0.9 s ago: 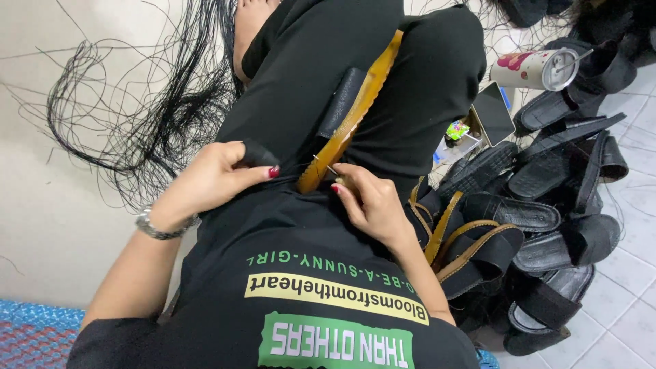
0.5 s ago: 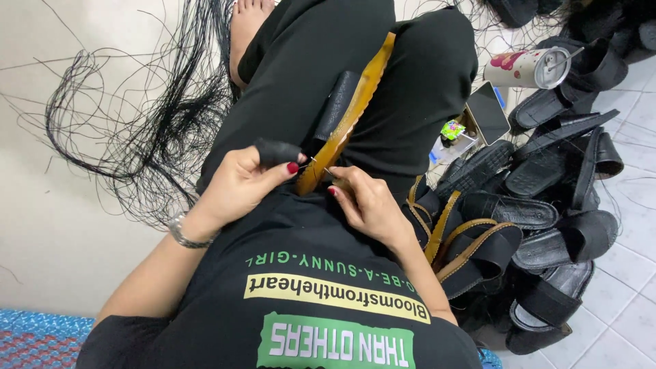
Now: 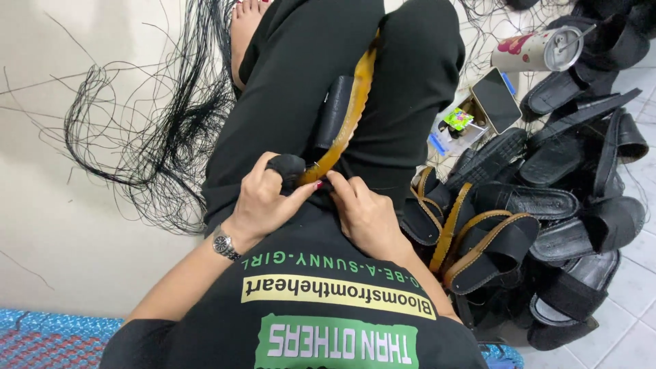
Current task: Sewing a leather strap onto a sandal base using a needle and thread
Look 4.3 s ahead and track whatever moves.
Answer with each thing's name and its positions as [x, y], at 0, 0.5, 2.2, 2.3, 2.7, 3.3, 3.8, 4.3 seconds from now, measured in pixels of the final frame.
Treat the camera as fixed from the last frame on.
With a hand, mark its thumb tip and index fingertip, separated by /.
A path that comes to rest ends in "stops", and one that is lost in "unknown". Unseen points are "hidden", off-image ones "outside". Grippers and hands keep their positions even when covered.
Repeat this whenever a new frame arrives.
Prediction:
tan-soled sandal with black strap: [348, 115] [340, 109] [345, 115] [341, 115] [340, 108] stops
sewing awl with wooden handle: [334, 189] [356, 208] [384, 199] [527, 244] [422, 194] [365, 202] [342, 184] [331, 178]
black sewing thread strand: [329, 175] [353, 184] [353, 173] [373, 208] [367, 185] [325, 187] [281, 177] [241, 169]
left hand: [316, 182]/[300, 170] [304, 176]/[290, 168] [310, 186]/[281, 198] [306, 182]/[280, 191] [281, 169]/[265, 172] [294, 187]/[291, 168] [286, 176]/[265, 120] [310, 186]/[287, 189]
right hand: [338, 193]/[329, 171] [364, 219]/[350, 192] [413, 207]/[421, 200] [596, 259]/[583, 263] [414, 199]/[415, 179] [349, 200]/[348, 177] [345, 189]/[328, 164] [341, 185]/[319, 164]

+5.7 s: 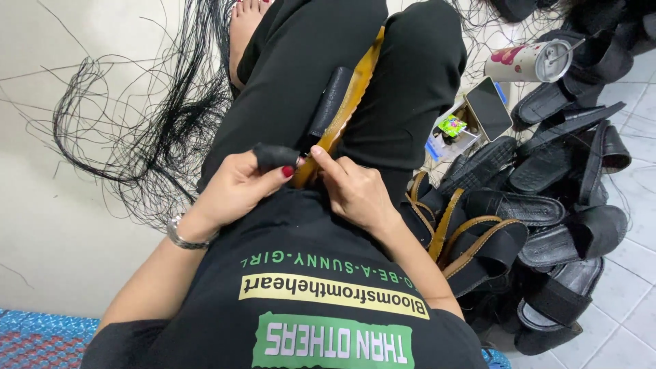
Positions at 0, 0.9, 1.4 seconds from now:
sewing awl with wooden handle: [324, 168] [326, 178] [363, 212]
left hand: [286, 174]/[290, 165] [306, 184]/[296, 188] [305, 166]/[292, 170]
right hand: [327, 170]/[313, 144] [327, 179]/[324, 163] [372, 216]/[357, 193]

